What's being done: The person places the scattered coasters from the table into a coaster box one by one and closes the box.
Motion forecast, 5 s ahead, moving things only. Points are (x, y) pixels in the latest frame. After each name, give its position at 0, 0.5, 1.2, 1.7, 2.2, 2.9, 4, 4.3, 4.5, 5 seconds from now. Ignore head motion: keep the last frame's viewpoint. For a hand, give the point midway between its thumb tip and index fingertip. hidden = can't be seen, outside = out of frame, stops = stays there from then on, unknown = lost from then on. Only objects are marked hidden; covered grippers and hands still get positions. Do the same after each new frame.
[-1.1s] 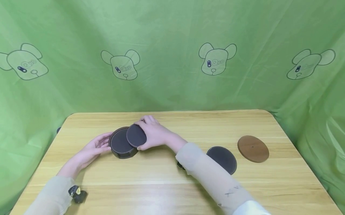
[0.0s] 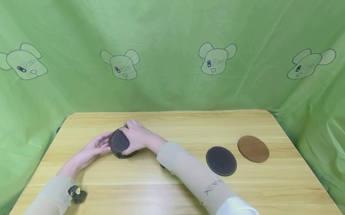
right hand: (130, 140) (130, 140) (130, 140) (132, 139) (139, 137) (157, 139) (192, 146) (201, 149) (206, 150) (218, 155)

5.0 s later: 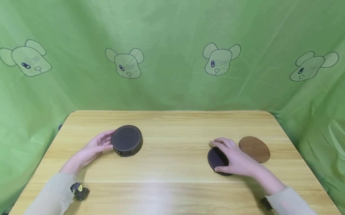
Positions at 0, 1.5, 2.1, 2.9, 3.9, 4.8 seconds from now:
dark round leather coaster: (220, 161) (221, 161) (216, 156) (199, 146) (172, 136) (150, 136)
right hand: (220, 155) (226, 159) (220, 156) (205, 146) (179, 135) (157, 136)

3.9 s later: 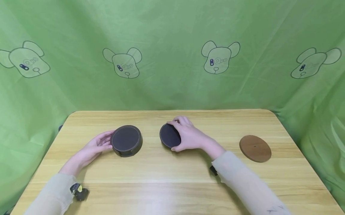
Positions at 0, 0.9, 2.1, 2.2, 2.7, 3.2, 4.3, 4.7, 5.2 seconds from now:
dark round leather coaster: (171, 136) (149, 136) (125, 138) (124, 139) (123, 139) (124, 138) stops
right hand: (178, 135) (157, 136) (134, 137) (133, 139) (132, 139) (132, 139) (134, 137) (142, 135) (159, 131)

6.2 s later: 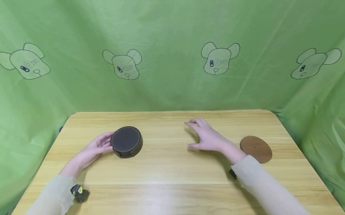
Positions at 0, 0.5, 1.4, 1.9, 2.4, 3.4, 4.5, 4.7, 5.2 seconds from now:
brown round wooden lid: (256, 149) (256, 149) (256, 149) (256, 149) (256, 149) (249, 147) (249, 148) (248, 148) (243, 145)
right hand: (195, 134) (210, 136) (233, 138) (243, 140) (251, 143) (257, 147) (257, 147) (257, 147) (252, 144)

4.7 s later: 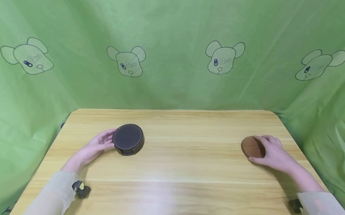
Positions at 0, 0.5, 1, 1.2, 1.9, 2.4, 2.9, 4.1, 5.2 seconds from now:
brown round wooden lid: (255, 148) (250, 145) (238, 141) (233, 139) (215, 134) (202, 131) (190, 129) (159, 132) (130, 137)
right hand: (258, 147) (254, 144) (242, 139) (238, 137) (220, 132) (208, 129) (195, 128) (166, 131) (138, 136)

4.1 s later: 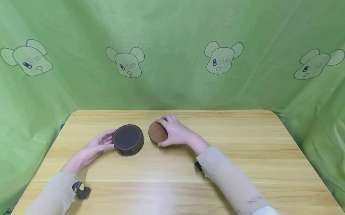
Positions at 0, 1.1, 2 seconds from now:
brown round wooden lid: (158, 132) (130, 137) (123, 138)
right hand: (166, 131) (138, 137) (131, 137)

